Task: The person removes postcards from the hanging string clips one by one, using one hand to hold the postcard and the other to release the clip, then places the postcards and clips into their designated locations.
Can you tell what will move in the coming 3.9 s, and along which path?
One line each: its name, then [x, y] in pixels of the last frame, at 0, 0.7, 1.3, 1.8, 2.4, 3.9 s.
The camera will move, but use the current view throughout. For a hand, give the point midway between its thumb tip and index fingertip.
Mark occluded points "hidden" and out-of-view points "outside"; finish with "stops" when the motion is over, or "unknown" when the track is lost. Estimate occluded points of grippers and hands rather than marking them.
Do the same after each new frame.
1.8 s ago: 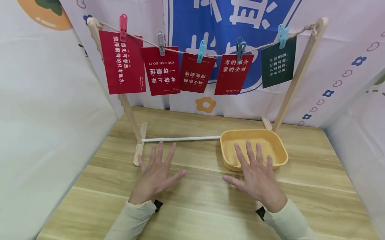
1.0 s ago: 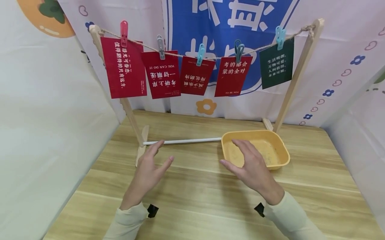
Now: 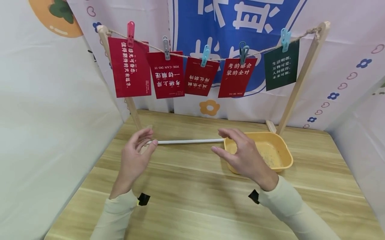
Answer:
left hand: [149, 134] [132, 124] [122, 115] [117, 106] [114, 99] [114, 92]
right hand: [209, 140] [197, 129] [184, 115] [174, 97] [167, 79] [137, 30]

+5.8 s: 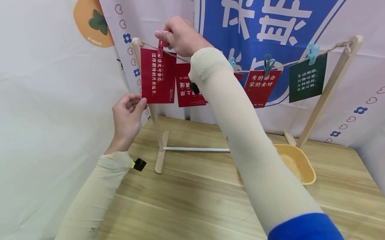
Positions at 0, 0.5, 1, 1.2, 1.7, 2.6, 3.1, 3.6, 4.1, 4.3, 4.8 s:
red postcard with two long lines of white text: [158, 77] [158, 76] [158, 77] [158, 77] [158, 79] [156, 82] [155, 84] [156, 88] [157, 95] [158, 98] [163, 106]
pink clothespin: [161, 46] [159, 44] [161, 42] [161, 42] [164, 37] [170, 39] [179, 47] [188, 60] [200, 74] [205, 81] [216, 96]
left hand: [140, 97] [139, 97] [138, 97] [139, 98] [139, 99] [138, 102] [137, 105] [138, 109] [139, 116] [141, 119] [145, 125]
right hand: [152, 38] [151, 36] [153, 33] [154, 33] [157, 28] [163, 29] [172, 37] [180, 49] [193, 65] [198, 72] [209, 86]

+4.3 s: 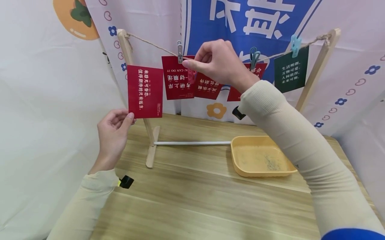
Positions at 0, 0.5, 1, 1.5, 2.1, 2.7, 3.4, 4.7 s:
red postcard with two long lines of white text: [145, 92] [150, 101] [152, 110] [154, 115] [154, 122] [156, 128] [159, 135] [165, 152]
pink clothespin: [191, 74] [203, 89] [216, 95] [226, 110] [236, 123] [242, 133] [246, 145] [242, 151]
left hand: [128, 113] [133, 120] [135, 128] [137, 132] [137, 138] [139, 144] [142, 150] [149, 164]
right hand: [185, 65] [196, 80] [209, 87] [219, 103] [228, 118] [234, 130] [238, 142] [234, 145]

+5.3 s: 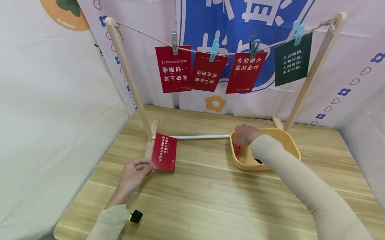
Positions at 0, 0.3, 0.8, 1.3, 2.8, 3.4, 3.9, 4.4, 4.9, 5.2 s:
left hand: [148, 164] [149, 165] [148, 168] [148, 170] [145, 172] [144, 168] [144, 157] [146, 149] [147, 140] [148, 133]
right hand: [232, 139] [232, 139] [231, 142] [231, 142] [230, 141] [231, 140] [225, 135] [220, 125] [218, 120] [217, 115]

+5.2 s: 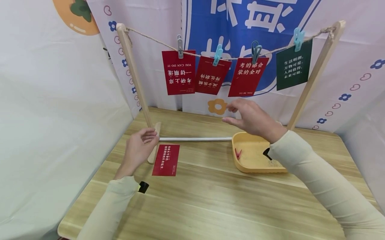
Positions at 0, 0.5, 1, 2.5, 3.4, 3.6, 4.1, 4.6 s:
left hand: [152, 133] [154, 125] [155, 120] [159, 107] [162, 96] [162, 94] [164, 91] [164, 90]
right hand: [219, 117] [217, 110] [213, 103] [197, 75] [188, 51] [186, 46] [179, 40] [175, 40]

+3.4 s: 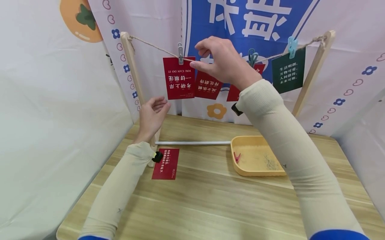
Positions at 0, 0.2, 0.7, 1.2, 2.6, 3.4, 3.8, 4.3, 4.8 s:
gray clothespin: [180, 54] [180, 54] [180, 54] [181, 54] [181, 53] [182, 48] [183, 46] [183, 47] [184, 52]
right hand: [188, 58] [186, 53] [180, 47] [176, 47] [173, 45] [174, 38] [175, 35] [175, 36] [177, 41]

